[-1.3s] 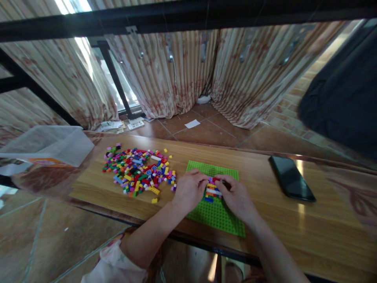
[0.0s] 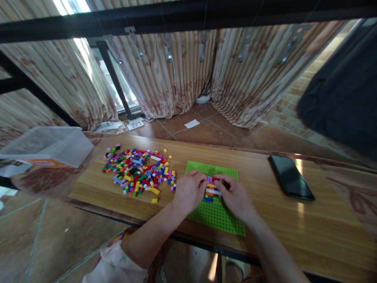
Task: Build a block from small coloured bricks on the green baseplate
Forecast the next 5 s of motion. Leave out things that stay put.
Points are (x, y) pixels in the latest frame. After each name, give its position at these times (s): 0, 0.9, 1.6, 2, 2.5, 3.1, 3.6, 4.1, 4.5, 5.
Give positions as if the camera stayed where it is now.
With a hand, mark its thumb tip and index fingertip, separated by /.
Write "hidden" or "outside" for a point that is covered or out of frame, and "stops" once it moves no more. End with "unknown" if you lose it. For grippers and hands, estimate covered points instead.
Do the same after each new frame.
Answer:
small purple brick: hidden hidden hidden hidden hidden hidden (180, 182) (204, 180) (211, 177) (217, 177)
left hand: (206, 180)/(206, 184) (204, 183)/(208, 183) (203, 186)/(207, 189) (192, 180)/(197, 182) (171, 188)/(176, 189) (172, 185)/(172, 187) (177, 182)/(178, 184) (201, 183)/(204, 184) (211, 181)/(212, 183) (204, 182)/(206, 184)
right hand: (216, 180)/(213, 178) (220, 182)/(210, 181) (220, 187)/(206, 184) (220, 185)/(209, 182) (217, 182)/(211, 180) (216, 181)/(210, 180) (215, 180)/(210, 178) (205, 184)/(202, 183) (213, 180)/(212, 179) (217, 179)/(215, 179)

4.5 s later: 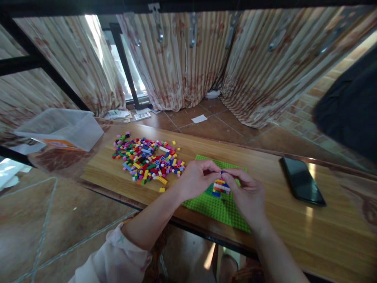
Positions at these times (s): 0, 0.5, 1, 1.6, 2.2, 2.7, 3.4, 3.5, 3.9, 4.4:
small purple brick: (222, 172) (227, 173) (214, 181) hidden hidden hidden hidden hidden hidden hidden
left hand: (221, 176)/(222, 178) (214, 176)/(216, 179) (207, 184)/(213, 188) (207, 186)/(213, 190) (208, 186)/(214, 189) (202, 179)/(207, 182) (169, 166)/(173, 165) (168, 165)/(173, 162) (161, 183)/(166, 184) (162, 180)/(166, 182)
right hand: (224, 175)/(222, 174) (227, 175)/(225, 174) (215, 182)/(214, 181) (220, 178)/(219, 177) (219, 178)/(219, 174) (228, 172)/(225, 171) (227, 174)/(224, 175) stops

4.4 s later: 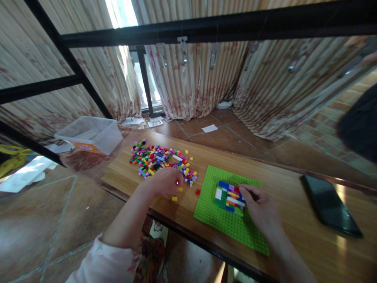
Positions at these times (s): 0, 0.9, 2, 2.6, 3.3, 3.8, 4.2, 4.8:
long yellow brick: (180, 189) (226, 190) (231, 192) (232, 192) (231, 194) (231, 195) (230, 191) (228, 192)
left hand: (175, 188)/(179, 190) (223, 194)/(221, 189) (225, 195)/(229, 193) (225, 195)/(233, 190) (225, 196)/(238, 193) (225, 194)/(236, 193) (225, 195)/(229, 192) (221, 195)/(227, 192)

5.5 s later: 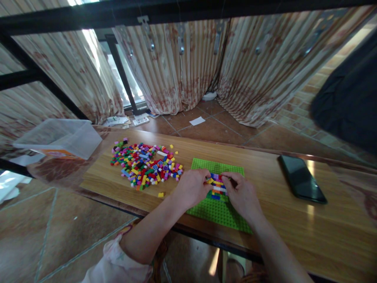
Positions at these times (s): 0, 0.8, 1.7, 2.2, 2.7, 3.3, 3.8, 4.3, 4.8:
left hand: (211, 185)/(210, 181) (217, 189)/(210, 180) (208, 187)/(214, 182) (208, 183)/(214, 186) (209, 183)/(215, 185) (206, 180)/(213, 178) (169, 167)/(175, 167) (179, 170)/(182, 171) (181, 170)/(180, 169)

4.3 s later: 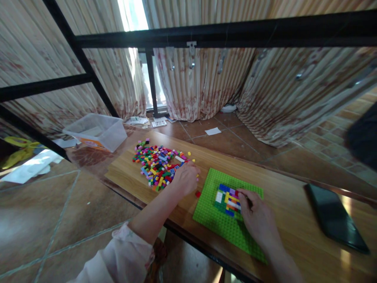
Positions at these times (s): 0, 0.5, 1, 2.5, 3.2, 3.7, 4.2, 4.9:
left hand: (195, 178)/(198, 179) (197, 178)/(196, 177) (194, 181)/(196, 181) (226, 191)/(224, 194) (225, 190)/(223, 195) (224, 190)/(225, 191) (224, 191)/(227, 192) (187, 171)/(187, 172)

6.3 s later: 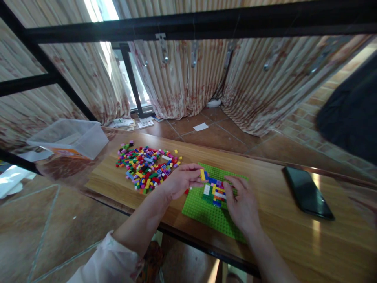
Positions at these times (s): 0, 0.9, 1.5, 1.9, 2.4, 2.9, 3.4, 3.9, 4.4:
thin yellow brick: (203, 175) (213, 189) (212, 193) (213, 186) (206, 182) (207, 185) (196, 187) hidden hidden
small blue brick: hidden (218, 188) (217, 192) (223, 186) (242, 178) (238, 178) (217, 184) (207, 186) (209, 184)
left hand: (205, 174)/(204, 171) (222, 183)/(219, 184) (221, 187)/(218, 189) (220, 179)/(217, 182) (203, 186)/(204, 183) (205, 185)/(206, 187) (197, 182)/(202, 184) (199, 184)/(206, 191) (203, 186)/(207, 190)
right hand: (225, 183)/(223, 179) (214, 193)/(216, 186) (214, 197)/(215, 191) (220, 192)/(222, 183) (240, 181)/(242, 176) (234, 182)/(236, 176) (220, 188)/(214, 181) (211, 188)/(204, 185) (213, 187)/(210, 183)

